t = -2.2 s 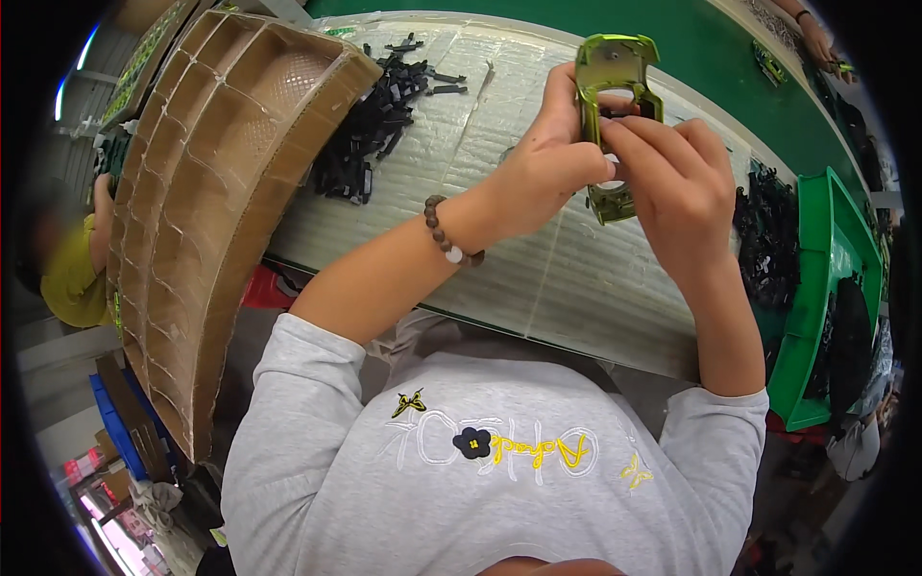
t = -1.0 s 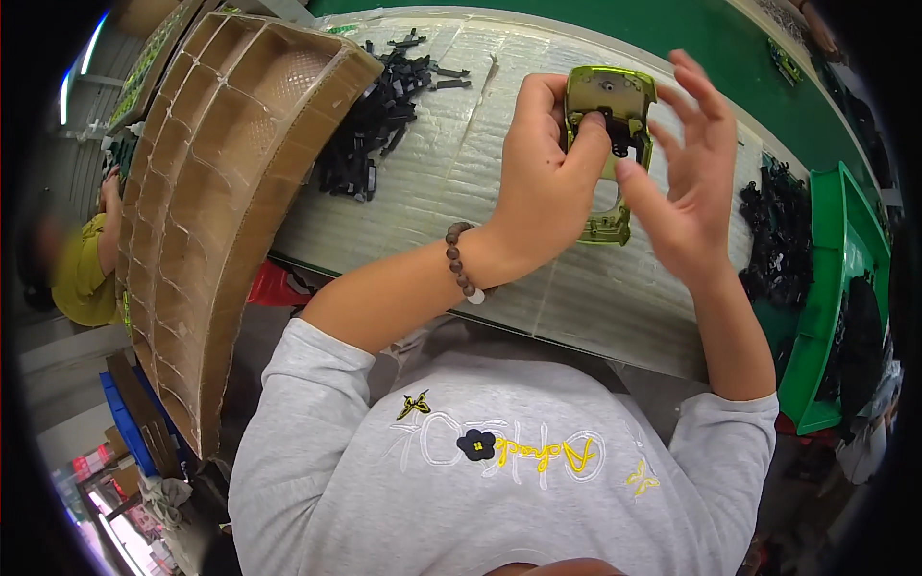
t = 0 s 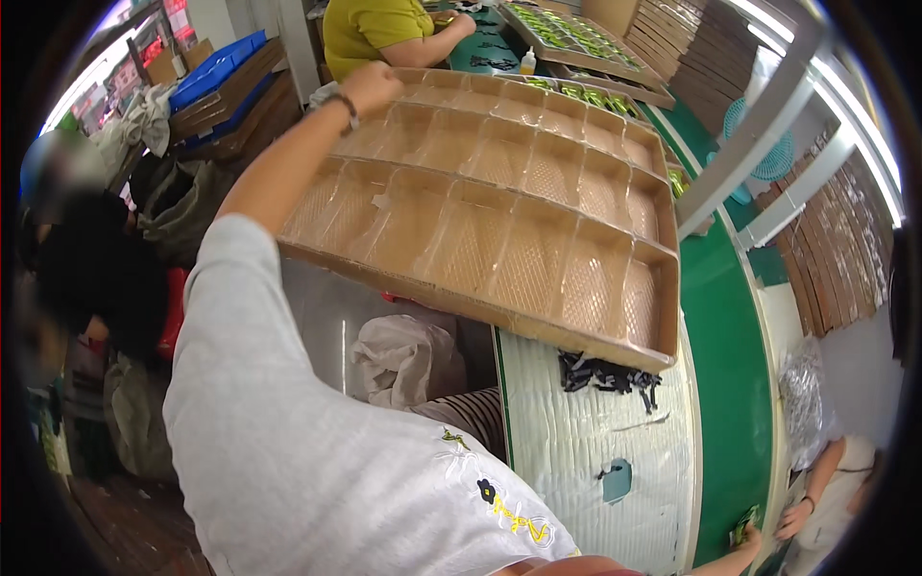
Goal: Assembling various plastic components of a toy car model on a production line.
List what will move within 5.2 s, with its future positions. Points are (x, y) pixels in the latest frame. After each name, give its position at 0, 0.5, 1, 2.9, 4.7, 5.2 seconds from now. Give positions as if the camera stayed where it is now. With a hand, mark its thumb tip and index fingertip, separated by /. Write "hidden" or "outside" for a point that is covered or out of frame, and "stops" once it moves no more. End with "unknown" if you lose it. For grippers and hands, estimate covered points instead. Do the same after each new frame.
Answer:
green toy car shell: (743, 527) (741, 548) stops
green toy car shell: hidden (376, 75) (367, 2) (646, 508) (749, 540) (735, 571)
small black plastic part: hidden hidden outside (669, 510) hidden hidden
left hand: (401, 80)/(387, 86) (401, 85)/(412, 83) (371, 11)/(437, 8) (676, 506)/(680, 504) (714, 513)/(788, 416) (223, 494)/(344, 387)
right hand: (769, 504)/(760, 507) (789, 542)/(793, 533) outside (651, 527)/(661, 523) (755, 524)/(750, 524) unknown

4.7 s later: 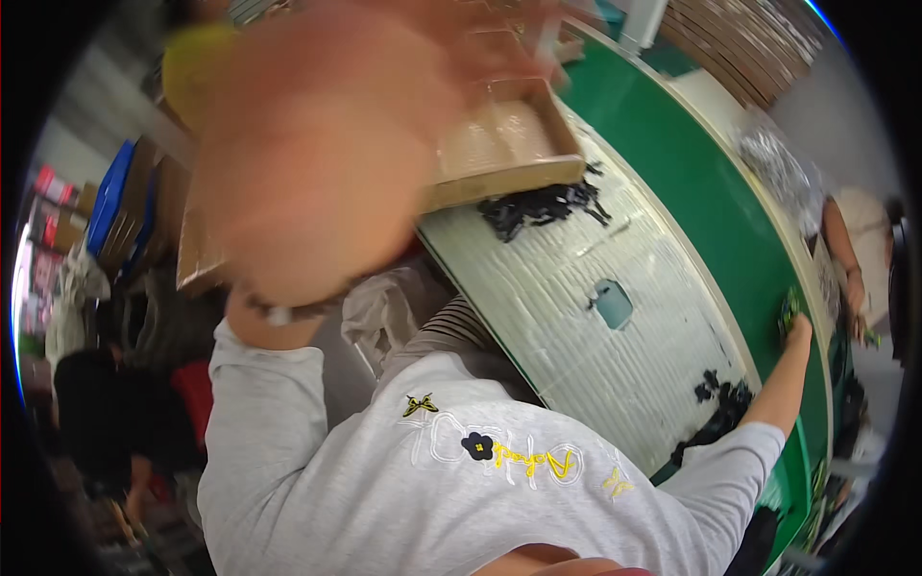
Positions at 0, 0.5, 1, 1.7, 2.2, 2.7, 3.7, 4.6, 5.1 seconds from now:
green toy car shell: (789, 311) (794, 342) stops
empty cardboard divider tray: (483, 144) (483, 144) (483, 144) (483, 144) (248, 177) (127, 509) (226, 408) (218, 429) (218, 429)
left hand: (410, 79)/(587, 17) (142, 428)/(119, 231) (277, 321)/(229, 207) (327, 223)/(310, 191) (284, 200)/(274, 211) (109, 491)/(104, 496) (225, 418)/(212, 422) (256, 296)/(250, 285) (295, 205)/(291, 199)

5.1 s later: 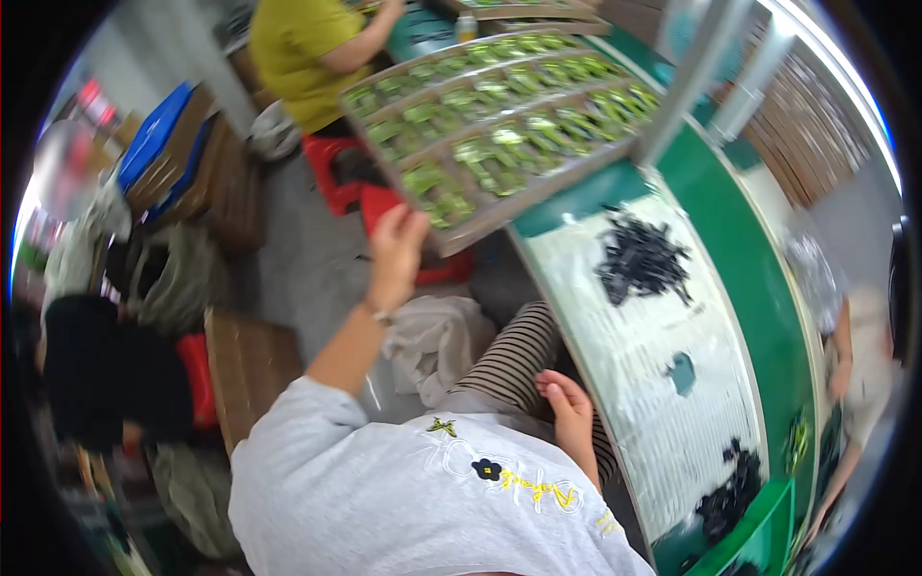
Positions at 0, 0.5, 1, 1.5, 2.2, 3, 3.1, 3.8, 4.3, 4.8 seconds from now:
green toy car shell: (436, 194) (436, 194) (436, 194) (409, 184) (414, 181) (494, 132) (702, 285) (706, 412) (713, 419) (707, 422)
small black plastic part: hidden (739, 443) (733, 440) (730, 442) (738, 432) (752, 435) (756, 429) (734, 405) (745, 407) (736, 412)
left hand: (422, 213)/(414, 204) (381, 166)/(369, 170) (375, 158)/(358, 163) (380, 153)/(365, 145) (397, 157)/(386, 142) (421, 93)/(420, 77) (654, 210)/(668, 195) (750, 361)/(752, 388) (736, 401)/(738, 400) (726, 406)/(730, 403)
right hand: (549, 387)/(542, 376) (576, 457)/(582, 441) (725, 449)/(734, 435) (728, 448)/(730, 442) (730, 437)/(734, 431) (742, 442)/(748, 435) (743, 435)/(753, 426) (711, 426)/(721, 409) (720, 424)/(733, 413) (737, 413)/(746, 402)

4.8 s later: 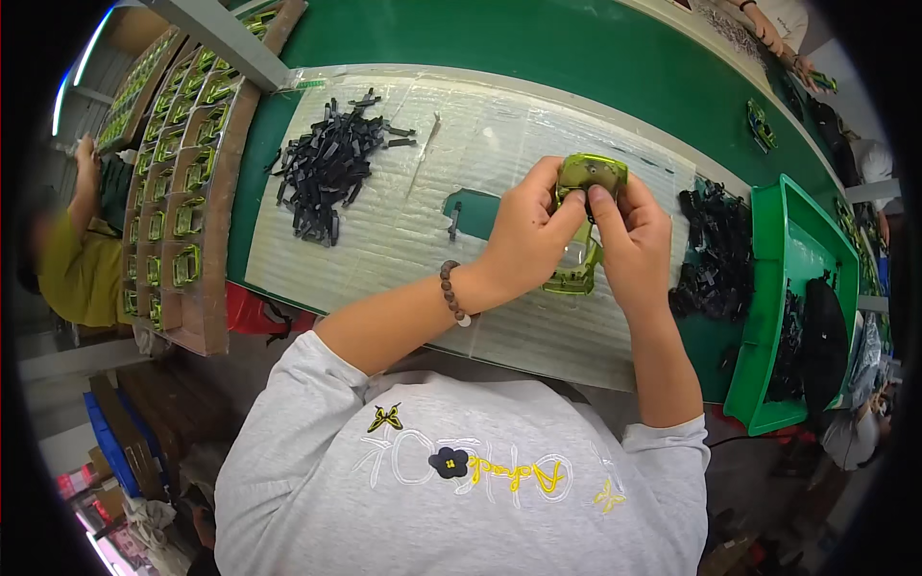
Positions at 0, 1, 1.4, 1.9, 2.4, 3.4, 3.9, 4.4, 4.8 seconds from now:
green toy car shell: (582, 223) (707, 90) (727, 95) stops
green toy car shell: (186, 266) (186, 266) (200, 258) (144, 253) (541, 149) (551, 181) (537, 185) stops
small black plastic part: (651, 214) (651, 214) (651, 214) (653, 216) (634, 222) (551, 154) (546, 169) stops
left hand: (578, 192)/(585, 180) (229, 173)/(209, 155) (194, 269)/(193, 252) (156, 272)/(155, 270) (537, 192)/(547, 110) (541, 159)/(567, 153) (532, 151)/(534, 141) (543, 158)/(538, 146) (541, 161)/(535, 151)
right hand: (603, 188)/(605, 160) (712, 76)/(713, 78) (724, 59)/(739, 57) (667, 213)/(662, 196) (656, 227)/(637, 208) (564, 196)/(557, 165) (552, 180)/(563, 142) (565, 156)/(565, 133) (558, 158)/(561, 139)

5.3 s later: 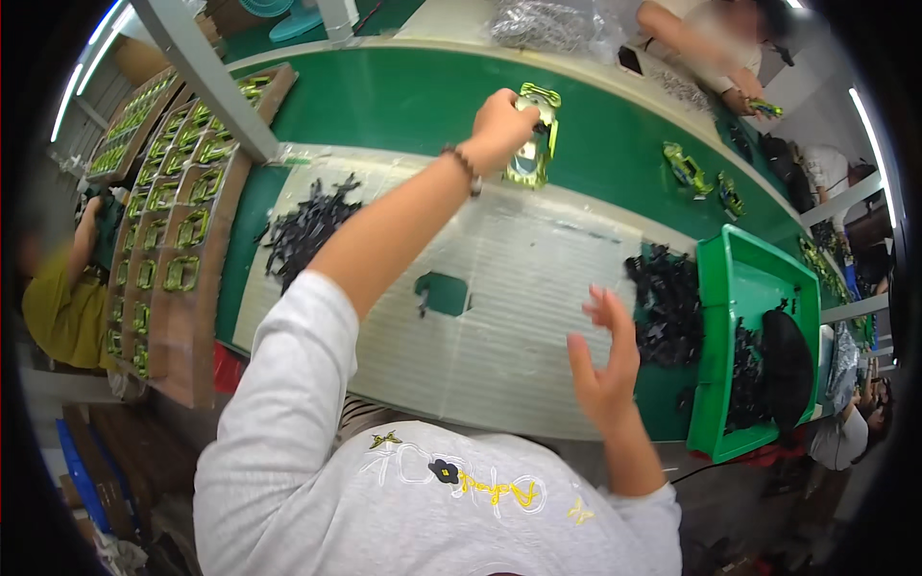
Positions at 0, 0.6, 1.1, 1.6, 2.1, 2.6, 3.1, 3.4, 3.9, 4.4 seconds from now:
green toy car shell: (532, 137) (577, 111) (601, 137) stops
green toy car shell: (182, 272) (182, 272) (189, 270) (195, 269) (240, 234) (516, 263) (528, 293) (528, 288) (537, 293) (527, 295)
small black plastic part: hidden hidden (629, 315) (626, 291) (547, 291) (630, 227) (535, 276) (551, 289) (539, 276) (532, 276)
left hand: (534, 107)/(519, 103) (566, 96)/(541, 92) (288, 179)/(278, 175) (199, 288)/(203, 266) (234, 187)/(183, 163) (495, 214)/(542, 246) (515, 265)/(542, 244) (516, 259)/(539, 244) (524, 275)/(550, 255) (526, 272)/(540, 263)
right hand: (573, 336)/(604, 294) (651, 405)/(657, 394) (633, 327)/(634, 312) (633, 288)/(632, 286) (553, 304)/(553, 288) (626, 238)/(631, 222) (546, 299)/(542, 286) (550, 305)/(553, 298) (539, 311)/(536, 290) (540, 297)/(542, 285)

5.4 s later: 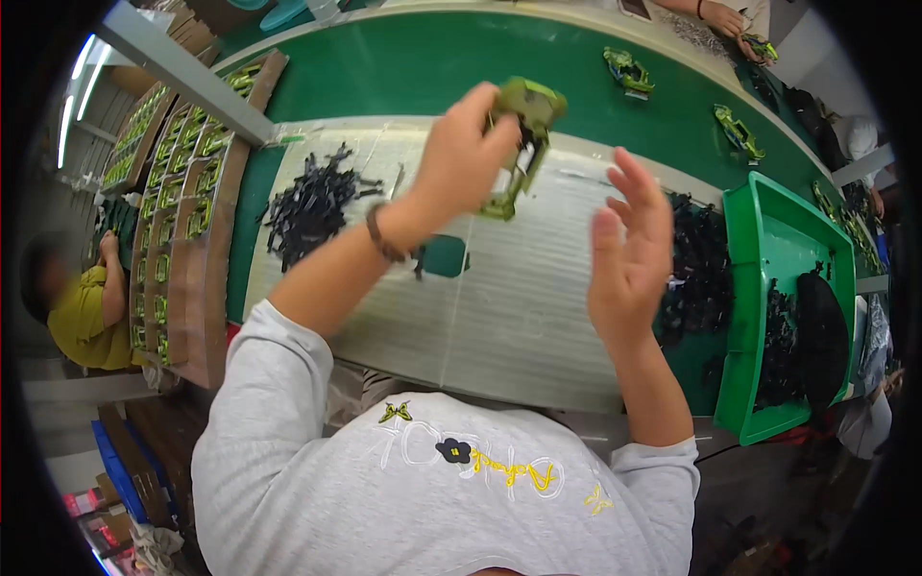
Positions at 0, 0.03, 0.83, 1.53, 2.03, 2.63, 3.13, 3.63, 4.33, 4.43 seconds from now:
green toy car shell: (516, 147) (507, 119) (532, 54) stops
green toy car shell: hidden hidden hidden (212, 201) (160, 163) (511, 192) (515, 199) (531, 230) (521, 245) (523, 248)
small black plastic part: (527, 138) (521, 108) hidden hidden hidden hidden hidden hidden hidden hidden
small black plastic part: (610, 293) (610, 293) (610, 293) (610, 293) (610, 293) (608, 280) (589, 246) (530, 255) (538, 233) (538, 235)
left hand: (516, 140)/(509, 135) (510, 98)/(504, 97) (459, 37)/(422, 69) (206, 199)/(216, 207) (168, 168)/(148, 147) (487, 167)/(520, 150) (494, 172)/(521, 151) (505, 202)/(522, 170) (494, 221)/(522, 186) (493, 225)/(524, 197)
right hand: (594, 219)/(611, 176) (629, 214)/(646, 171) (644, 347)/(654, 346) (709, 303)/(714, 283) (669, 307)/(669, 283) (597, 281)/(613, 275) (581, 262)/(588, 234) (544, 267)/(540, 249) (549, 271)/(538, 252) (541, 271)/(531, 254)

